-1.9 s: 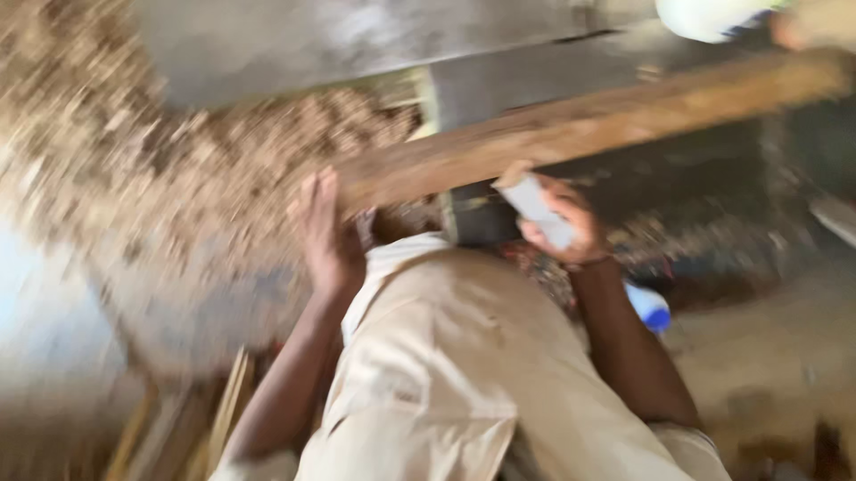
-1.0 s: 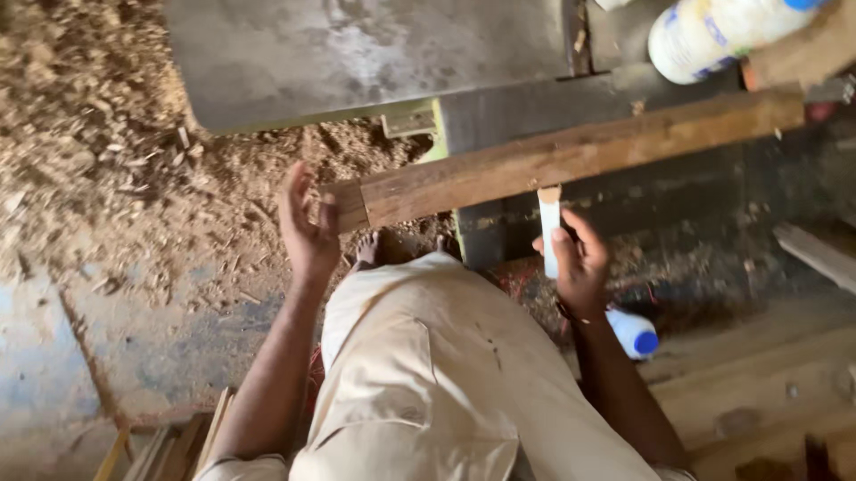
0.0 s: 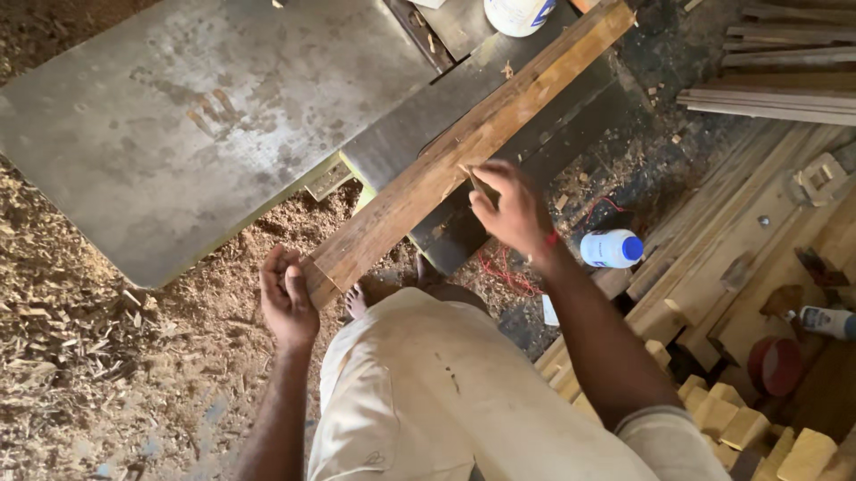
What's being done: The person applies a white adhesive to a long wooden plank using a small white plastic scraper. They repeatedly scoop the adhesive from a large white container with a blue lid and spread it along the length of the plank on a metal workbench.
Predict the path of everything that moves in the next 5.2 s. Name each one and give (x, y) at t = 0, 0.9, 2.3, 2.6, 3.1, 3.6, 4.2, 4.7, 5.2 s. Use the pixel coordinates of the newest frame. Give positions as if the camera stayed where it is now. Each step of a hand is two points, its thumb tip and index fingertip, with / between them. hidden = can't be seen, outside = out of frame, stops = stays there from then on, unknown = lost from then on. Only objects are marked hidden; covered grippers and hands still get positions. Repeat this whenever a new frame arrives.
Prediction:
long wooden plank: (468, 144) (468, 138) (496, 184) (517, 209) (512, 164) (432, 204) stops
small white scraper: (477, 187) (536, 230) (697, 65) (704, 85) (717, 39) (675, 132) (748, 87) (704, 40) outside
left hand: (289, 267)/(280, 248) (300, 277)/(293, 262) (307, 312)/(295, 311) (305, 313)/(306, 317) (298, 261)/(300, 299) (486, 218)/(464, 193) (671, 177)/(633, 129) (649, 166)/(626, 127) (531, 245)/(504, 248)
right hand: (472, 192)/(472, 166) (546, 226)/(532, 212) (669, 74)/(680, 71) (679, 94)/(691, 88) (697, 51)/(706, 45) (669, 142)/(669, 132) (756, 70)/(739, 71) (714, 23)/(698, 28) outside

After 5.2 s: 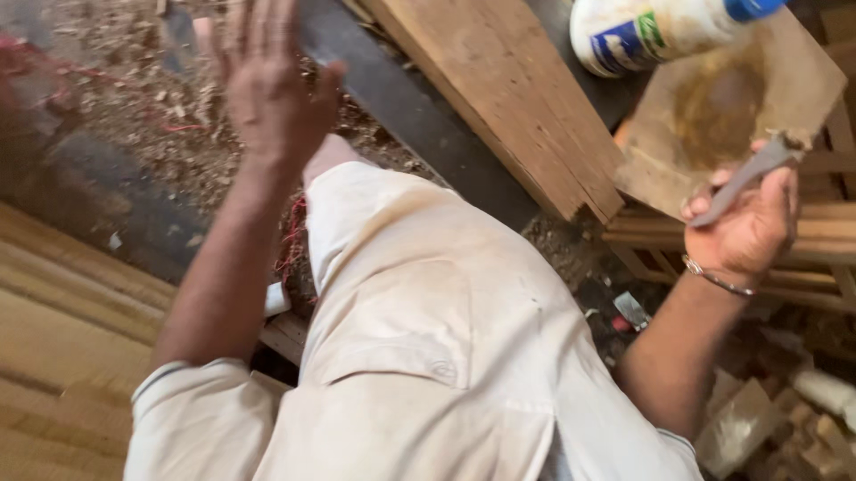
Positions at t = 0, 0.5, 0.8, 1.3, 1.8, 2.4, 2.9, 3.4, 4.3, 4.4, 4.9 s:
small white scraper: (742, 178) (655, 169) (572, 153) (540, 62) (522, 62) (501, 56) (521, 45) (524, 61) (501, 70) (504, 45) (529, 37)
left hand: (322, 61)/outside (415, 79)/outside (400, 57)/outside (404, 40)/outside (399, 31)/outside (396, 21)/outside (398, 21)/outside (399, 14)/outside (389, 10)/outside stops
right hand: (786, 183)/(759, 163) (668, 162)/(676, 134) (578, 147)/(580, 121) (540, 99)/(552, 58) (490, 86)/(534, 52) (491, 71)/(506, 46) (528, 59)/(536, 41) (510, 90)/(524, 66) (484, 84)/(504, 48) (502, 89)/(502, 46) (540, 85)/(511, 45)

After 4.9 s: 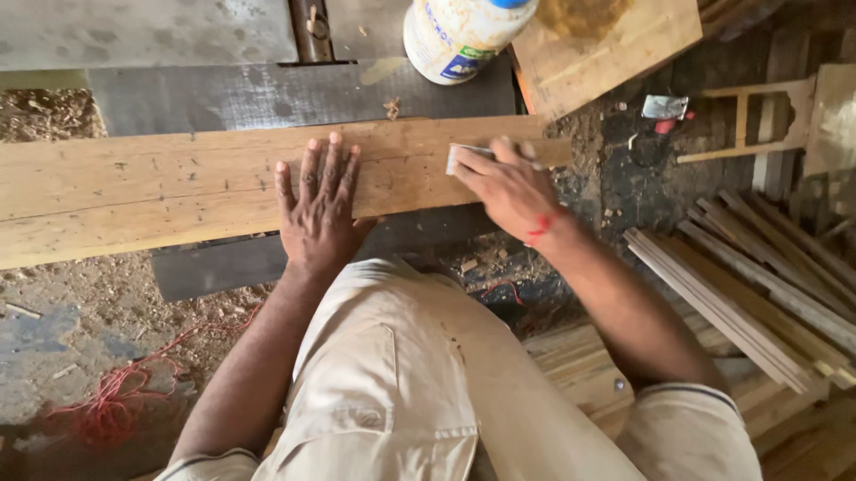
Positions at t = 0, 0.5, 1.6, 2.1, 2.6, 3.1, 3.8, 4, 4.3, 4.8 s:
small white scraper: (468, 159) (573, 166) (480, 180) (506, 168) (513, 197) (509, 161) (638, 99) (642, 67) (632, 52) outside
blue jar lid: (510, 3) (510, 3) (510, 3) (510, 3) (510, 3) (510, 3) outside outside outside (430, 181)
left hand: (378, 224)/(355, 147) (366, 220)/(343, 140) (403, 215)/(381, 135) (400, 219)/(378, 136) (401, 216)/(380, 134) (399, 217)/(371, 136) outside outside outside (401, 210)/(350, 167)
right hand: (501, 178)/(462, 172) (577, 187)/(571, 159) (480, 206)/(478, 182) (510, 188)/(509, 165) (516, 206)/(509, 182) (513, 192)/(507, 165) (646, 108)/(637, 84) (647, 79)/(646, 59) (650, 62)/(648, 48) outside

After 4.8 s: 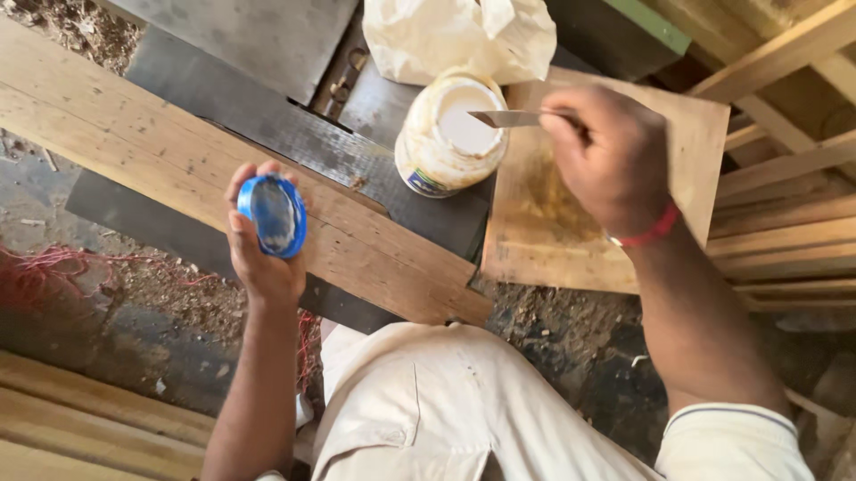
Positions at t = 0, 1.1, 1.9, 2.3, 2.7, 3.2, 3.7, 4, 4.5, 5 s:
small white scraper: (511, 119) (537, 192) (675, 271) (665, 224) (616, 156) (613, 164) (611, 172) (625, 173) (569, 169) (574, 185)
blue jar lid: (273, 215) (318, 214) (490, 111) (496, 103) (490, 96) (477, 107) stops
left hand: (233, 222)/(248, 169) (304, 210)/(310, 160) (516, 142)/(513, 90) (526, 133)/(532, 71) (530, 118)/(528, 65) (519, 127)/(516, 73) (512, 116)/(514, 60) (510, 112)/(513, 59) (514, 135)/(509, 64) (523, 131)/(518, 71)
right hand: (549, 113)/(556, 106) (565, 168)/(564, 158) (684, 298)/(682, 286) (671, 241)/(671, 234) (618, 181)/(623, 164) (583, 196)/(594, 208) (610, 160)/(608, 169) (623, 157)/(627, 172) (574, 169)/(575, 180) (576, 199)/(578, 188)

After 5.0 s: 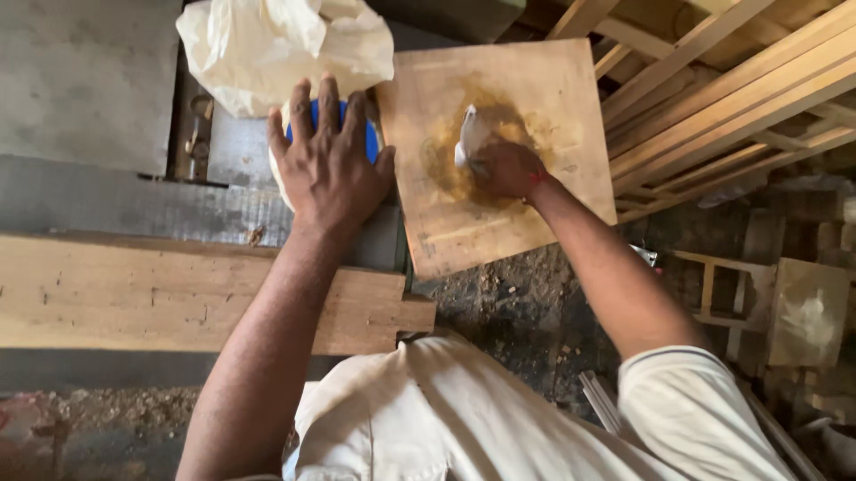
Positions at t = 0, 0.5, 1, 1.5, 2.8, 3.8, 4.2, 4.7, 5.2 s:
small white scraper: (473, 163) (476, 144) (479, 124) (512, 162) (493, 148) (483, 134) (479, 129) (475, 144) (469, 160)
right hand: (480, 177)/(478, 164) (465, 148)/(474, 153) (494, 121)/(491, 127) (523, 156)/(505, 143) (500, 155)/(507, 169) (467, 198)/(476, 203) (488, 138)/(489, 135) (478, 143)/(485, 152) (462, 190)/(468, 156)

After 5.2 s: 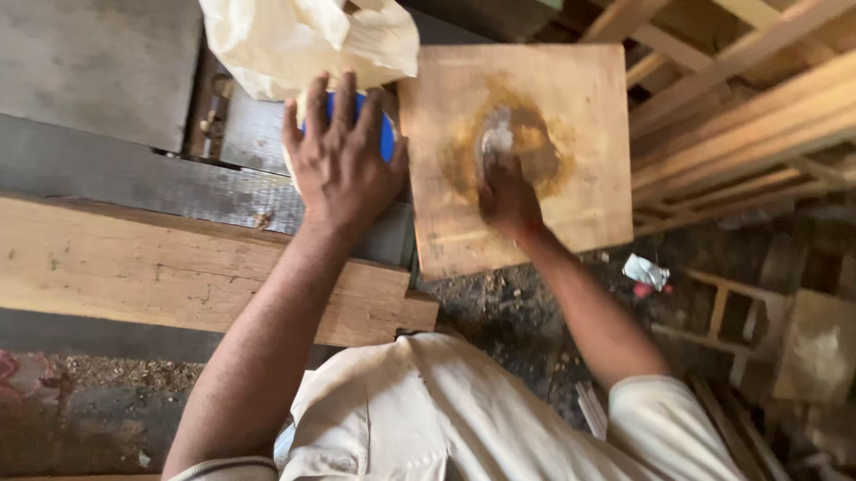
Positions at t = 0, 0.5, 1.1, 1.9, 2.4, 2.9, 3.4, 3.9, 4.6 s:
small white scraper: (491, 158) (490, 159) (495, 193) hidden hidden (530, 215) (518, 165) (507, 117) hidden
left hand: (401, 135)/(375, 85) (403, 146)/(382, 98) (405, 156)/(388, 106) (370, 269)/(326, 231) (338, 356)/(300, 332) (323, 365)/(286, 352) (319, 372)/(288, 360) (326, 364)/(300, 349) (299, 374)/(272, 366)
right hand: (481, 188)/(490, 153) (490, 168)/(495, 169) (503, 186)/(513, 196) (503, 179)/(504, 179) (514, 181)/(513, 176) (533, 212)/(527, 217) (532, 159)/(525, 147) (507, 125)/(510, 119) (525, 175)/(539, 183)

